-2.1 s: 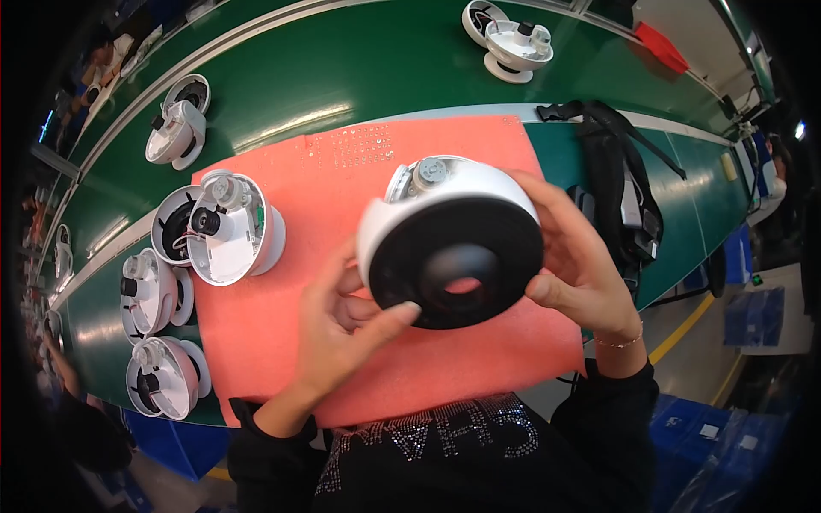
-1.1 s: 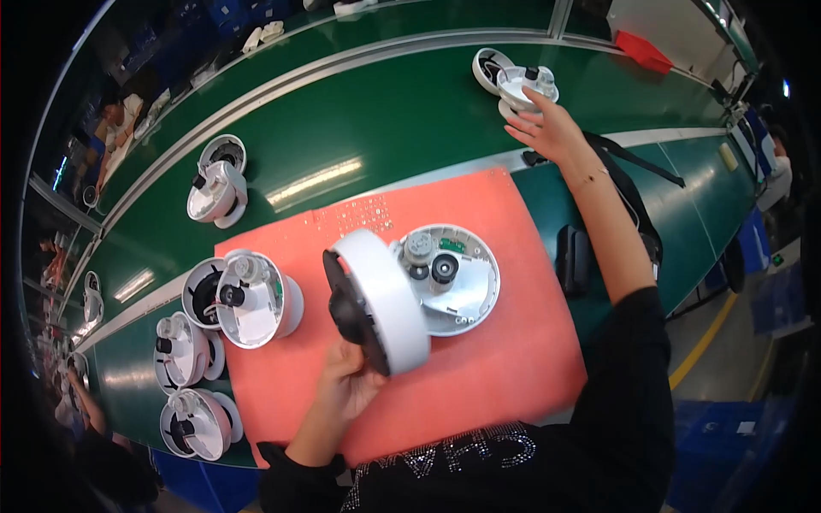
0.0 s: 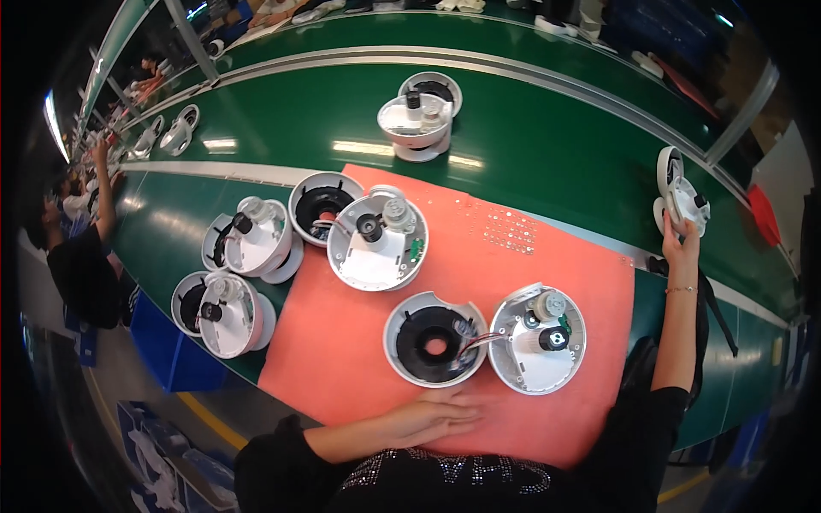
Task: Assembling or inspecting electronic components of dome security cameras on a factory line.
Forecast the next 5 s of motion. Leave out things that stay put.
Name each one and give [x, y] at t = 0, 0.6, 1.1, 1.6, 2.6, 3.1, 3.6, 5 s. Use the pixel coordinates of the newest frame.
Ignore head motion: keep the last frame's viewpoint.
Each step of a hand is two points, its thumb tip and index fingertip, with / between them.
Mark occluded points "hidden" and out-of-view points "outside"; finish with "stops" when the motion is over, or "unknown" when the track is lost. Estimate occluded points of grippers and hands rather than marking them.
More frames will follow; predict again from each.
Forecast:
white dome camera with wired black-faced cover: [503, 339] [520, 348] [165, 213] [182, 233] [173, 237] stops
white dome camera with wired black-faced cover: [681, 199] [635, 190] [591, 230] [548, 325] [524, 333] [477, 342] [203, 170] [229, 186]
white dome camera with wired black-faced cover: [418, 118] [418, 118] [418, 118] [418, 118] [418, 118] [418, 118] [418, 118] [587, 157]
left hand: [469, 409]/[483, 387] [521, 415]/[503, 338] [125, 243]/[162, 224] [169, 241]/[187, 246] [414, 340]/[479, 354] [350, 362]/[416, 336] [112, 194]/[142, 160] [151, 283]/[156, 239]
right hand: [685, 217]/[679, 211] [669, 215]/[656, 206] [647, 255]/[630, 244] [623, 323]/[602, 291] [604, 333]/[583, 287] [572, 345]/[562, 300] [281, 138]/[281, 156] [585, 172]/[593, 188]

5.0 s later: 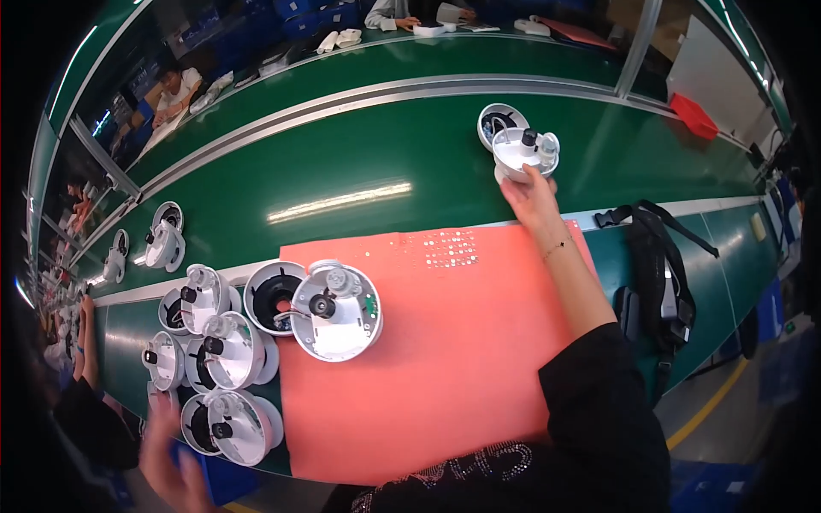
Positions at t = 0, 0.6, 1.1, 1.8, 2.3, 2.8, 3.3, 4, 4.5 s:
white dome camera with wired black-faced cover: [520, 146] [509, 307] [456, 387] [472, 405] [485, 385] [483, 388] [483, 390] [476, 386] [483, 389]
left hand: [185, 436]/[167, 392] [387, 368]/[454, 342] [346, 415]/[393, 371] [465, 507]/[404, 419] [457, 427]/[432, 390] [453, 413]/[427, 399] [453, 412]/[406, 397] [446, 410]/[405, 396] [458, 408]/[454, 391]
right hand: [525, 165]/[535, 174] [603, 254]/[568, 220] [561, 335]/[534, 293] [515, 485]/[510, 456] [524, 412]/[530, 367] [510, 373]/[528, 362] [510, 373]/[531, 357] [486, 418]/[457, 380] [504, 384]/[495, 343]

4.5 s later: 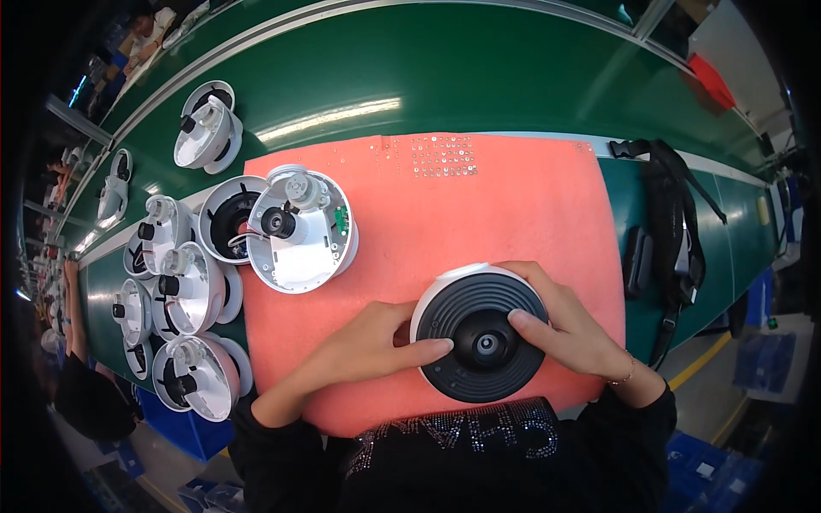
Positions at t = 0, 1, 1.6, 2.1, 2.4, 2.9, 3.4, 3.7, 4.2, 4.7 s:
white dome camera with wired black-faced cover: [481, 332] [330, 65] [497, 61] [528, 64] [611, 88] stops
white dome camera with wired black-faced cover: [208, 131] [208, 131] [250, 100] [270, 103] [293, 69] [489, 106] [548, 264] [526, 360] stops
left hand: [449, 354]/[444, 328] [266, 209]/[292, 94] [255, 75]/[262, 79] [270, 118]/[251, 125] [257, 70]/[258, 79] [358, 27]/[378, 48] [522, 142]/[505, 160] [566, 349]/[567, 340] [513, 441]/[471, 393] [502, 411]/[437, 394]
right hand: [509, 328]/[498, 272] [398, 252]/outside [513, 55]/[511, 68] [538, 63]/[585, 78] [502, 70]/[550, 14] [588, 186]/[590, 180] [626, 355]/[658, 347] [582, 413]/[584, 351] [565, 408]/[565, 338] [553, 323]/[571, 313]

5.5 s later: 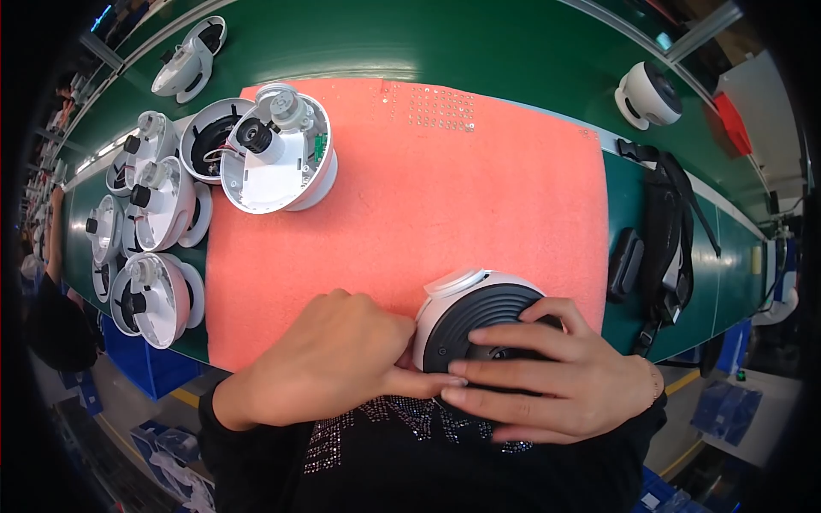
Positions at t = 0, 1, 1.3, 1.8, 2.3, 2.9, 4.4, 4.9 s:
white dome camera with wired black-faced cover: [485, 336] [497, 280] hidden hidden [555, 39] [633, 85] stops
white dome camera with wired black-faced cover: [187, 63] [187, 63] [187, 63] [187, 63] [187, 63] [259, 38] [558, 253] [485, 338]
left hand: [448, 390]/[384, 364] [443, 360]/[434, 209] [402, 239]/[375, 59] [231, 140]/[260, 29] [354, 277]/[338, 166] [237, 42]/[230, 56] [532, 117]/[511, 126] [543, 258]/[544, 239]
right hand: [506, 415]/[462, 381] [490, 357]/[540, 203] [508, 238]/[547, 10] [400, 205]/outside [551, 43]/[538, 60] [492, 66]/[494, 66] [598, 363]/[614, 364] [547, 378]/[553, 306]

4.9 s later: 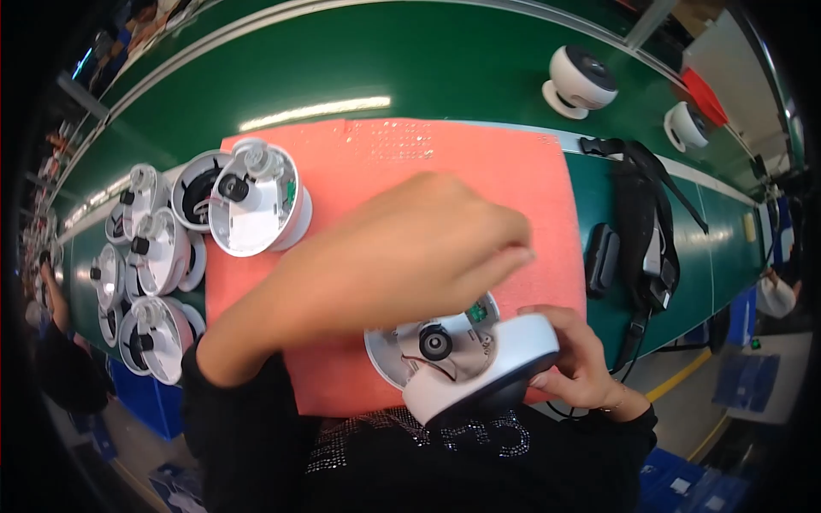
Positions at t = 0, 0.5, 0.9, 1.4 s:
white dome camera with wired black-faced cover: [455, 353] [438, 325] [425, 341] [412, 331]
left hand: [500, 271]/[503, 253] [409, 407]/[388, 337] [408, 446]/[400, 353] [399, 383]/[345, 360]
right hand: [527, 385]/[524, 315] [533, 300]/[501, 279] [515, 409]/[510, 340] [486, 336]/[513, 312]

